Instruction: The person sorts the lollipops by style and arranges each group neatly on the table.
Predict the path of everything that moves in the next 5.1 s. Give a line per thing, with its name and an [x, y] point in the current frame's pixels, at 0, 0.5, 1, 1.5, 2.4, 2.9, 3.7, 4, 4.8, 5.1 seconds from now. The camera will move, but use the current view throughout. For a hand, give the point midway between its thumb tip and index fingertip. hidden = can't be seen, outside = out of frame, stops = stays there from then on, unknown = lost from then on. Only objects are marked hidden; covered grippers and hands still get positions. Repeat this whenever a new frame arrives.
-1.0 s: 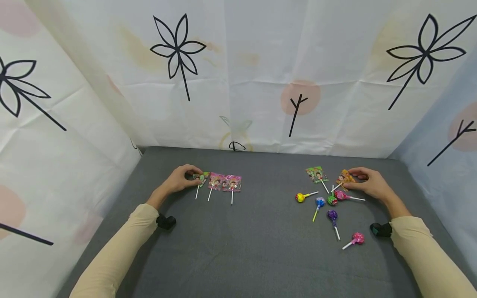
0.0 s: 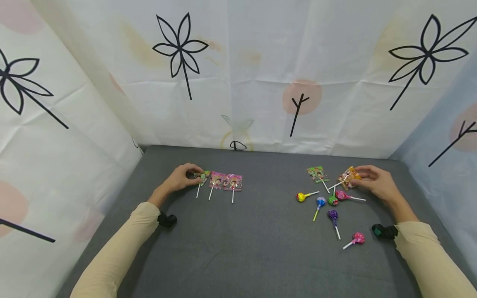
orange flat-wrapped lollipop: [350, 177] [354, 173] [358, 169] [355, 169] [310, 182] [290, 182] [277, 184] [267, 183] [253, 185] [252, 185]
right hand: [354, 175] [358, 171] [363, 167] [361, 166] [312, 179] [291, 182] [277, 182] [266, 182] [251, 182] [249, 182]

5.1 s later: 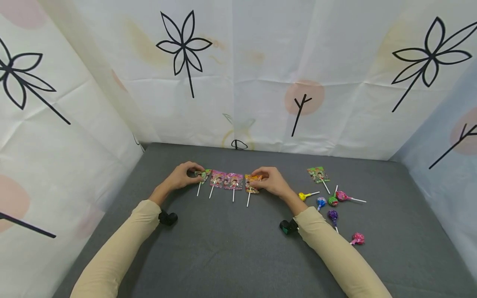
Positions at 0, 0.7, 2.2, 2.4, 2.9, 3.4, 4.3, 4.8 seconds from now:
right hand: [250, 181] [250, 181] [319, 171] [319, 171] [319, 172] [318, 173] [322, 173] [329, 168]

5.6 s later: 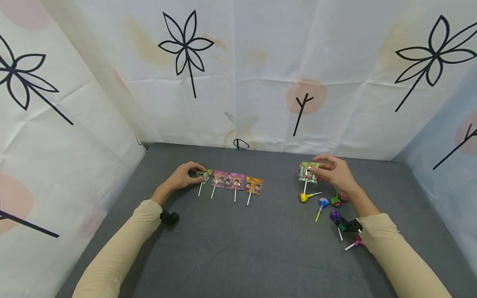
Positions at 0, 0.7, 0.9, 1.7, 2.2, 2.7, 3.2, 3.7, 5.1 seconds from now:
green flat-wrapped lollipop: [309, 172] [282, 184] [276, 186] [271, 190] stops
yellow round lollipop: [304, 198] [304, 198] [304, 198] [304, 198] [304, 198] [304, 198] [304, 198] [304, 198] [293, 186]
right hand: [312, 166] [284, 180] [279, 182] [271, 186] [272, 186] [273, 185] [281, 181] [297, 184] [291, 182]

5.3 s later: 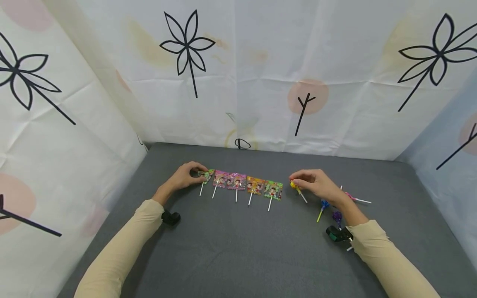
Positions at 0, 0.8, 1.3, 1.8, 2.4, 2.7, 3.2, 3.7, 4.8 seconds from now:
yellow round lollipop: [294, 185] [298, 189] [278, 192] [251, 196] [215, 205] [204, 207] [198, 207] stops
right hand: [293, 181] [296, 189] [276, 194] [249, 197] [213, 206] [201, 208] [194, 208] stops

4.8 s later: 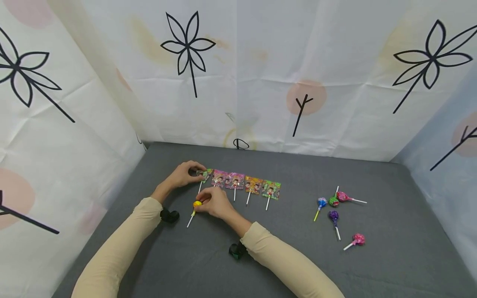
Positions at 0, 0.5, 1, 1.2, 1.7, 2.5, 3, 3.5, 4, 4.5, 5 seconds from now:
pink round lollipop: [343, 196] [343, 196] [343, 196] [343, 196] [343, 196] hidden hidden [343, 196] [347, 189] [339, 187] [312, 190]
left hand: [203, 175] [200, 174] [194, 185] [195, 193] [201, 207] stops
right hand: [193, 204] [197, 204] [209, 202] [219, 200] [248, 198] [314, 188] [338, 190] [341, 198] [346, 191] [338, 188] [312, 192]

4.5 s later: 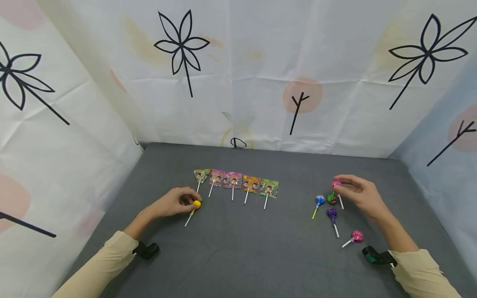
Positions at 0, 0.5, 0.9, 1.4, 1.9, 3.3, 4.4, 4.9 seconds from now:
pink round lollipop: [337, 185] [310, 188] [286, 190] [264, 195] [239, 203] [206, 207] stops
right hand: [336, 186] [310, 190] [287, 192] [261, 195] [237, 205] [202, 208] [202, 208] [208, 205]

